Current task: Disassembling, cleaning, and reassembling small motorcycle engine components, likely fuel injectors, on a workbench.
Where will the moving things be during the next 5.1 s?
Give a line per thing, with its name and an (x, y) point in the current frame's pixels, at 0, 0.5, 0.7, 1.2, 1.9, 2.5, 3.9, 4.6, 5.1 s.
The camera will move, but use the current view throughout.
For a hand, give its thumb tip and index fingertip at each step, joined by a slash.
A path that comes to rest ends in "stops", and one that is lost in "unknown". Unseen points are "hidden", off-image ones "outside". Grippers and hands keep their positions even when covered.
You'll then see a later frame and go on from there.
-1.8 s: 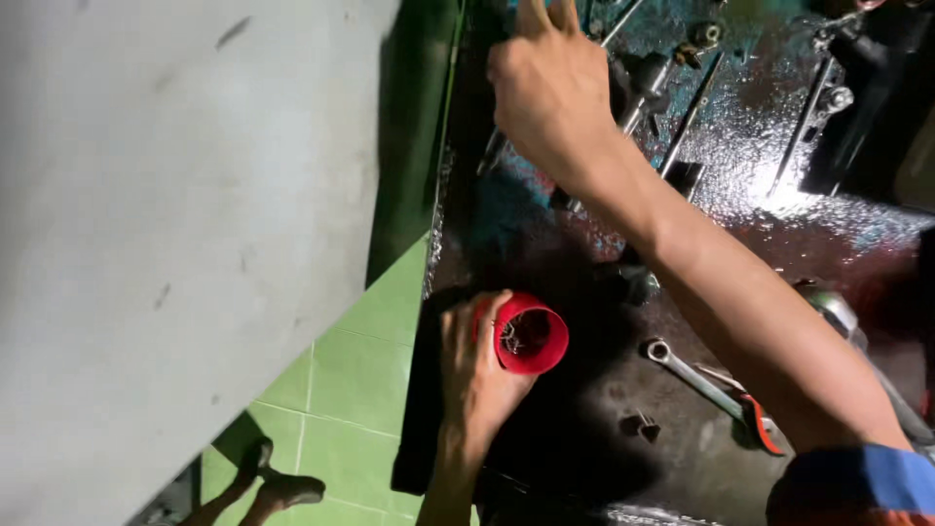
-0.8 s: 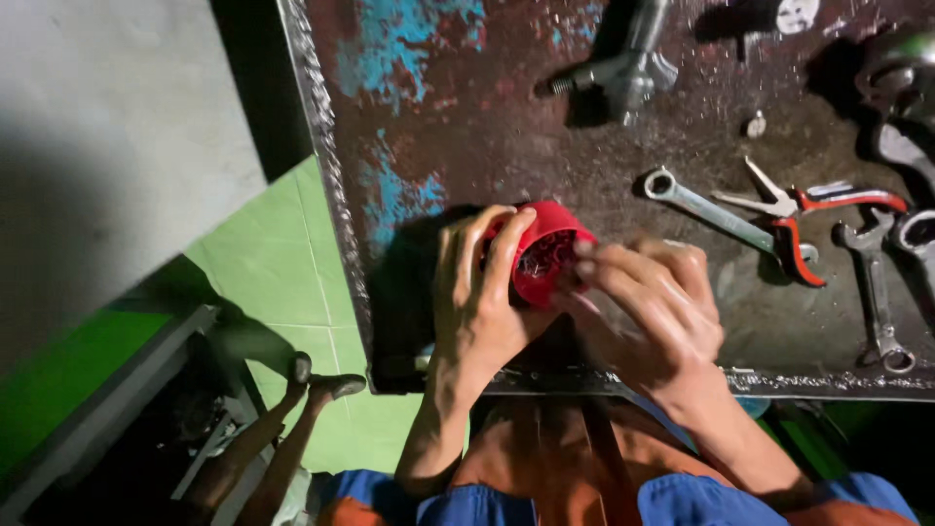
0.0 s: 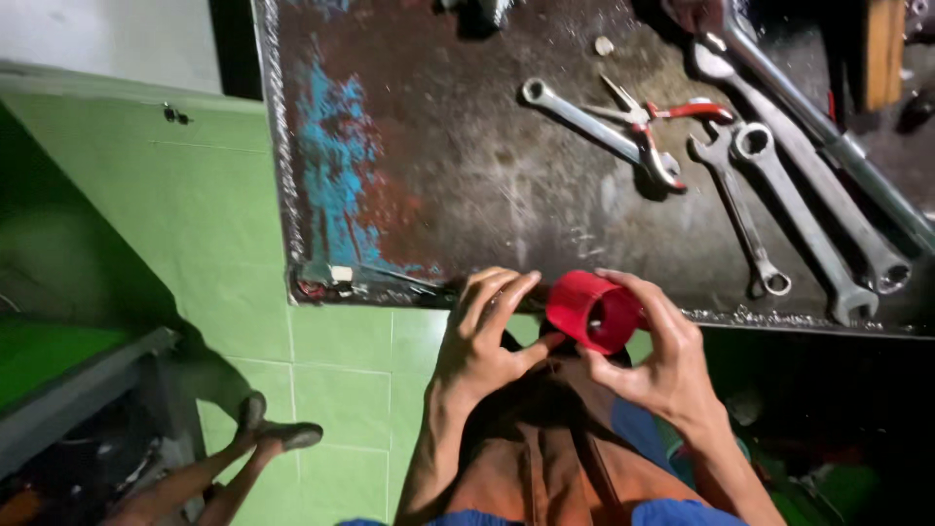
red plastic cup of small parts: (595, 311) (631, 399) (644, 352) hidden hidden hidden hidden hidden hidden
left hand: (565, 337)/(538, 280) (567, 398)/(565, 376) (569, 433)/(572, 412) (606, 419)/(603, 400) (611, 392)/(606, 375) (585, 322)/(575, 319) outside outside outside
right hand: (591, 349)/(611, 280) (621, 426)/(645, 373) (621, 368)/(647, 345) (615, 249)/(633, 226) (598, 321)/(600, 308) (588, 360)/(585, 348) outside outside outside

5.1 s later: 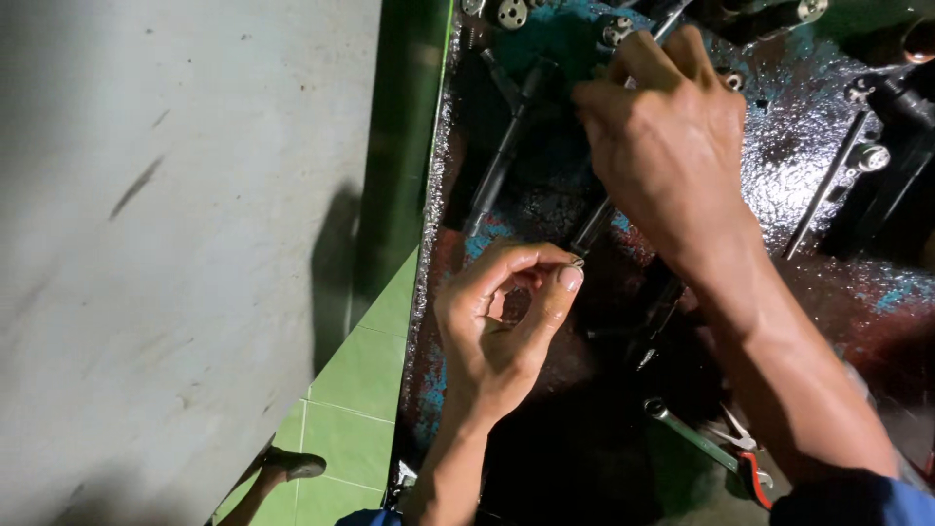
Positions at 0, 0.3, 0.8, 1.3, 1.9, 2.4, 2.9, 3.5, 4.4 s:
tiny metal washer: (577, 262) (581, 286) (593, 299) (662, 349) (663, 360) (635, 346) (635, 336) (633, 342) (635, 329)
left hand: (570, 272)/(573, 264) (571, 289)/(573, 280) (589, 302)/(586, 295) (654, 355)/(649, 342) (653, 368)/(652, 355) (622, 350)/(623, 340) (623, 337)/(628, 337) (623, 339)/(623, 341) (626, 328)/(624, 324)
right hand: (580, 89)/(588, 99) (591, 95)/(603, 97) (669, 215)/(673, 250) (672, 335)/(662, 338) (675, 356)/(664, 360) (642, 358)/(645, 350) (638, 347)/(644, 336) (640, 349)/(641, 339) (642, 340)/(637, 337)

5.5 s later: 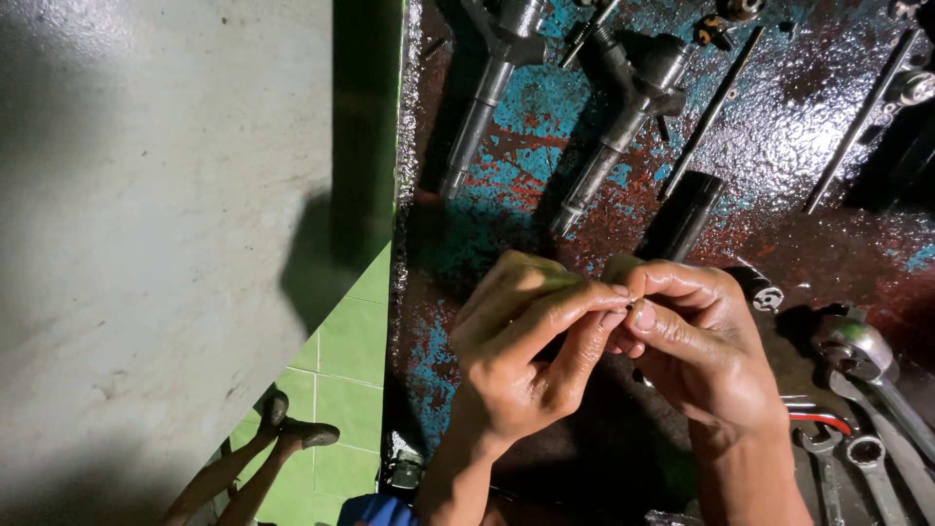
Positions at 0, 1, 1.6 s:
left hand: (610, 307)/(617, 295) (432, 66)/(444, 53) (555, 348)/(523, 398)
right hand: (635, 317)/(623, 323) (576, 60)/(575, 38) (632, 345)/(668, 399)

